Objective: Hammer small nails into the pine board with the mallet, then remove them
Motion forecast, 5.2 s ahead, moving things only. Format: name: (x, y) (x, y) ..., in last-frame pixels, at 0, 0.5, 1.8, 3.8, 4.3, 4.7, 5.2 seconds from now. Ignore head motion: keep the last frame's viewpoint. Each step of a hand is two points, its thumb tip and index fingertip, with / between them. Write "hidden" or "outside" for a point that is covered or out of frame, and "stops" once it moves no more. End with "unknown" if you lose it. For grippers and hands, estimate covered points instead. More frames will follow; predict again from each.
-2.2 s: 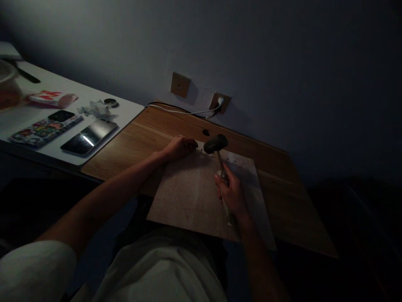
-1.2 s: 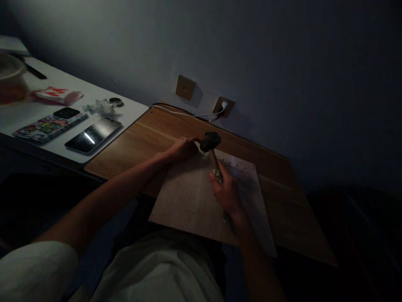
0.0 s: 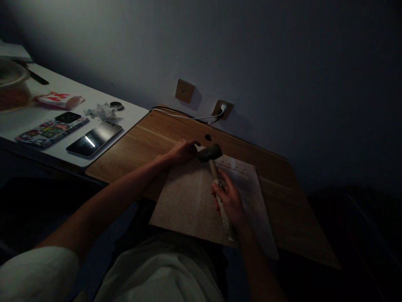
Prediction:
mallet with black head and pale handle: (216, 179) (239, 211) (237, 203) (304, 213) (307, 217) (271, 211) (229, 209)
square pine board: (210, 197) (210, 197) (210, 197) (270, 201) (278, 203) (245, 200) (204, 202)
small metal nail: hidden hidden (199, 153) hidden hidden (228, 160) (188, 156)
small metal nail: hidden (205, 156) (205, 156) hidden hidden (233, 162) (195, 158)
small metal nail: hidden (211, 157) (211, 157) hidden hidden (238, 164) (201, 160)
small metal nail: hidden (216, 160) (216, 160) hidden hidden (244, 166) (207, 162)
small metal nail: hidden (224, 162) (224, 162) hidden hidden (250, 169) (214, 165)
small metal nail: hidden (231, 165) (231, 165) hidden hidden (258, 172) (222, 168)
small metal nail: hidden (238, 167) (238, 167) hidden hidden (263, 174) (229, 170)
small metal nail: hidden (246, 170) (246, 170) hidden hidden (272, 177) (238, 174)
left hand: (193, 154)/(200, 147) (195, 155)/(200, 148) (186, 204)/(193, 193) (246, 228)/(247, 210) (249, 227)/(250, 213) (211, 206)/(215, 199) (179, 170)/(185, 165)
right hand: (212, 181)/(215, 168) (236, 207)/(233, 199) (258, 220)/(259, 212) unknown

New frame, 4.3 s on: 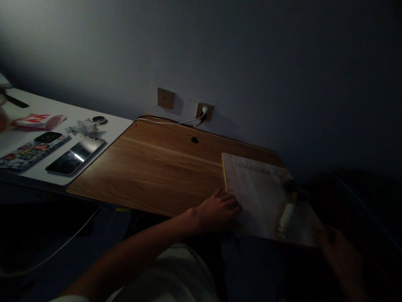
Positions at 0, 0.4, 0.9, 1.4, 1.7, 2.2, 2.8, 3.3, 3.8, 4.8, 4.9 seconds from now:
mallet with black head and pale handle: (291, 207) (258, 206) (217, 209) stops
square pine board: (264, 197) (234, 198) (192, 205) stops
small metal nail: hidden (212, 160) (172, 162) (174, 159) hidden hidden hidden hidden hidden hidden hidden
small metal nail: hidden (217, 162) (179, 163) (179, 163) (179, 163) (179, 162) hidden hidden hidden hidden hidden
small metal nail: hidden (223, 163) (185, 164) (185, 164) (185, 164) (185, 164) (185, 162) hidden hidden hidden hidden
small metal nail: hidden (229, 165) (192, 166) (192, 166) (192, 166) (192, 166) (192, 166) (192, 166) (191, 161) hidden hidden
small metal nail: hidden (235, 167) (200, 167) (200, 167) (200, 167) (200, 167) (200, 167) (200, 167) (199, 166) hidden hidden
small metal nail: hidden (243, 169) (208, 169) (208, 169) (208, 169) (208, 169) (207, 168) hidden hidden hidden hidden
small metal nail: hidden (250, 170) (216, 170) (216, 170) (216, 170) (215, 169) hidden hidden hidden hidden hidden
small metal nail: hidden (258, 172) (224, 173) (223, 169) hidden hidden hidden hidden hidden hidden hidden
left hand: (239, 225)/(239, 211) (197, 209)/(202, 201) (163, 176)/(170, 171) (176, 159)/(177, 159) (176, 152)/(175, 156) (178, 164)/(179, 164) (183, 153)/(181, 157) (184, 165)/(186, 167) (189, 156)/(185, 162) (197, 156)/(195, 162) (199, 159)/(198, 163)

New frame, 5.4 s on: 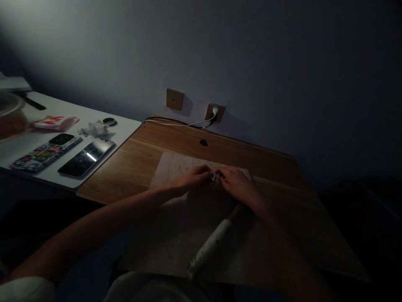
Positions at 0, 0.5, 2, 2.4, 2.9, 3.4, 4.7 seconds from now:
mallet with black head and pale handle: (229, 220) (229, 220) (163, 171) (162, 170) (198, 185) (235, 213) (262, 232)
square pine board: (201, 214) (201, 214) (152, 172) (151, 172) (180, 185) (210, 208) (205, 209)
left hand: (215, 174)/(211, 178) (214, 187)/(216, 180) (108, 180)/(113, 178) (101, 174)/(104, 174) (133, 201)/(137, 191) (167, 216)/(173, 204) (216, 173)/(220, 172)
right hand: (220, 177)/(213, 176) (243, 188)/(237, 183) (171, 217)/(186, 193) (172, 216)/(186, 193) (221, 228)/(224, 207) (268, 256)/(263, 238) (260, 232)/(260, 218)

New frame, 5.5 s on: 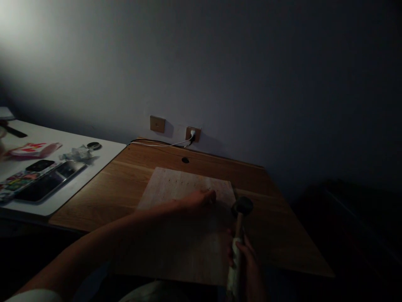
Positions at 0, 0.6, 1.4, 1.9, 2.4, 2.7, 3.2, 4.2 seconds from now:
mallet with black head and pale handle: (238, 237) (239, 235) (243, 224) (240, 215) (238, 212) (235, 213) (237, 223) (238, 226)
right hand: (233, 237)/(230, 234) (235, 236)/(234, 238) (232, 221)/(240, 208) (228, 217)/(241, 203) (227, 216)/(236, 201) (228, 216)/(234, 201) (230, 226)/(237, 212) (232, 226)/(239, 215)

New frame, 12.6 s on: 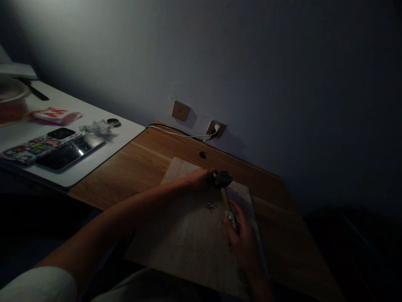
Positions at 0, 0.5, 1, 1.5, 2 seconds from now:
mallet with black head and pale handle: (229, 211) (239, 226) (240, 233) (239, 234) (236, 228)
left hand: (213, 184)/(218, 178) (212, 200)/(216, 198) (208, 186)/(217, 190) (203, 179)/(207, 181) (202, 179)/(206, 181)
right hand: (225, 216)/(228, 202) (235, 234)/(238, 218) (238, 240)/(239, 224) (238, 240)/(239, 224) (233, 233)/(237, 218)

